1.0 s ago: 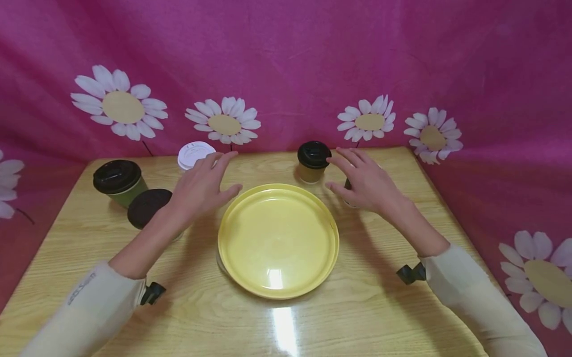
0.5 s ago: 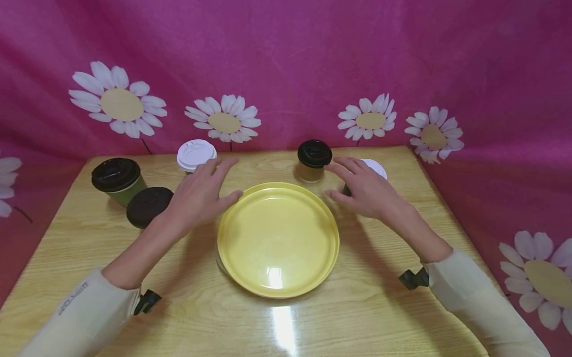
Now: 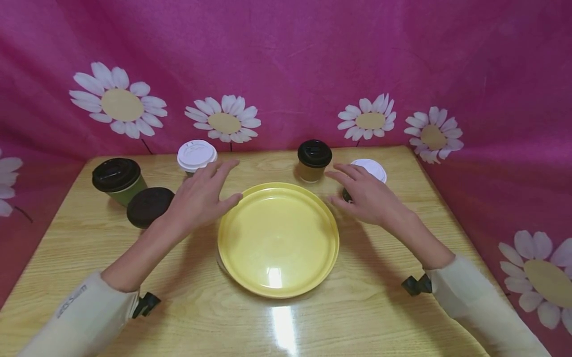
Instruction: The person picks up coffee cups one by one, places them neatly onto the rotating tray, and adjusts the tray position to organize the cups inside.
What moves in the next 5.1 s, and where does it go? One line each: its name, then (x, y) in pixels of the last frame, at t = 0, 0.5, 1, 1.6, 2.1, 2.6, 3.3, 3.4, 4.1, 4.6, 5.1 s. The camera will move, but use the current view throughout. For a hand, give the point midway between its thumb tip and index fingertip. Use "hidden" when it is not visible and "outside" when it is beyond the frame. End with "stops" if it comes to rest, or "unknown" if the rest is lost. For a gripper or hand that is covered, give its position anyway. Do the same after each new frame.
left hand: (245, 179) (240, 182) (238, 185) (231, 184) (224, 184) (213, 186) (201, 182) (199, 181) (180, 181) (168, 185) (148, 191)
right hand: (329, 186) (329, 196) (329, 201) (325, 213) (318, 232) (319, 240) (317, 255) (317, 256) (319, 263) stops

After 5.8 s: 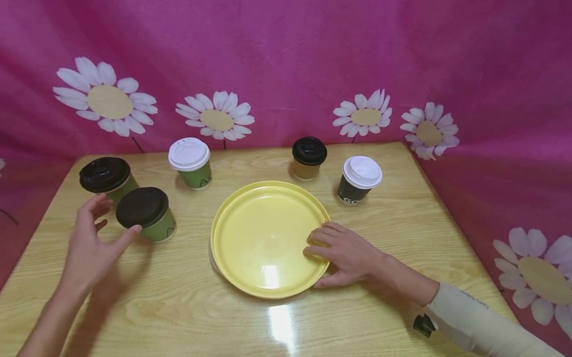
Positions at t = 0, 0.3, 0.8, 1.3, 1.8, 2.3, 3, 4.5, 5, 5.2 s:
green paper coffee cup with black lid: (147, 213) (147, 213) (147, 213) (147, 213) (147, 213) (146, 213) (146, 212) (147, 213) (156, 213) (161, 213)
left hand: (133, 208) (137, 212) (137, 213) (138, 217) (146, 217) (150, 215) (155, 214) (159, 213) (167, 213) (173, 214)

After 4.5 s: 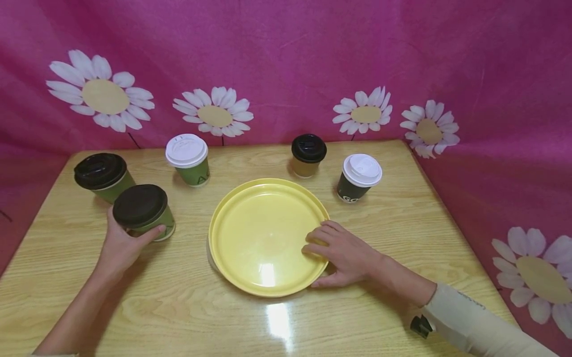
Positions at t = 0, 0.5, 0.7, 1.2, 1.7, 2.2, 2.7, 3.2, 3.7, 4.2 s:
green paper coffee cup with black lid: (144, 211) (153, 211) (158, 211) (169, 208) (184, 215) (199, 222) (213, 230) (227, 236) (234, 242) (240, 242)
left hand: (156, 210) (164, 211) (170, 212) (181, 210) (195, 215) (209, 223) (222, 230) (235, 237) (241, 243) (247, 243)

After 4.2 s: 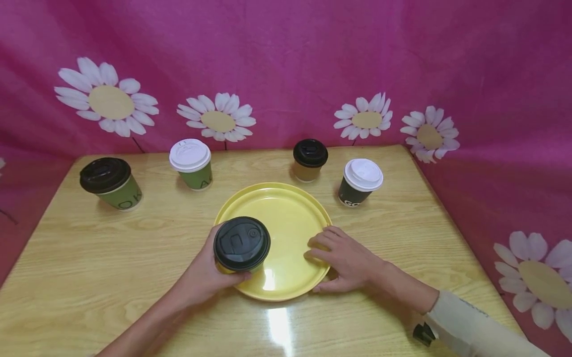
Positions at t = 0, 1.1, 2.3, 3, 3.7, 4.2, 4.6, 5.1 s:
green paper coffee cup with black lid: (242, 245) (248, 246) (252, 249) stops
left hand: (249, 246) (253, 246) (256, 250) (254, 251) (255, 252) (251, 247) (249, 246) (262, 252)

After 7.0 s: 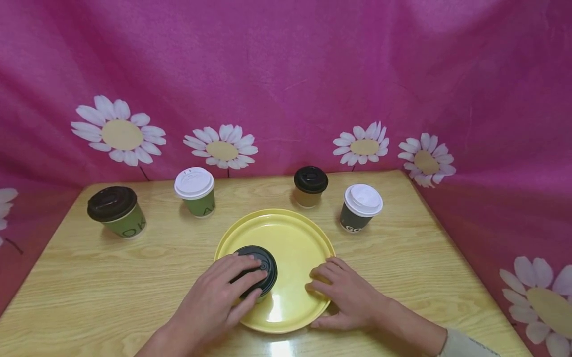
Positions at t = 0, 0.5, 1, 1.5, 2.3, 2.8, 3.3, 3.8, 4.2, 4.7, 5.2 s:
green paper coffee cup with black lid: (252, 274) (249, 272) (248, 269) (246, 267) (244, 263) (243, 261) (243, 258) stops
left hand: (269, 279) (265, 277) (262, 274) (259, 272) (255, 268) (254, 266) (253, 263) (252, 262) (251, 261) stops
right hand: (312, 300) (310, 303) (308, 306) (304, 309) (299, 314) (298, 317) stops

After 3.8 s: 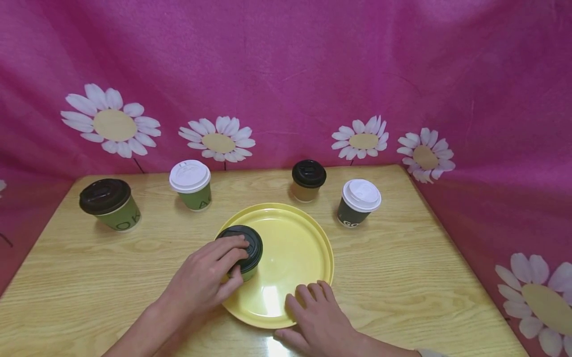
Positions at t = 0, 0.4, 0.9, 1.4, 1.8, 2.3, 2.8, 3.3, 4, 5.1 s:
right hand: (291, 317) (289, 318) (289, 319) (292, 316) (299, 309) (309, 294) (312, 293) (311, 295) (311, 297) (309, 300)

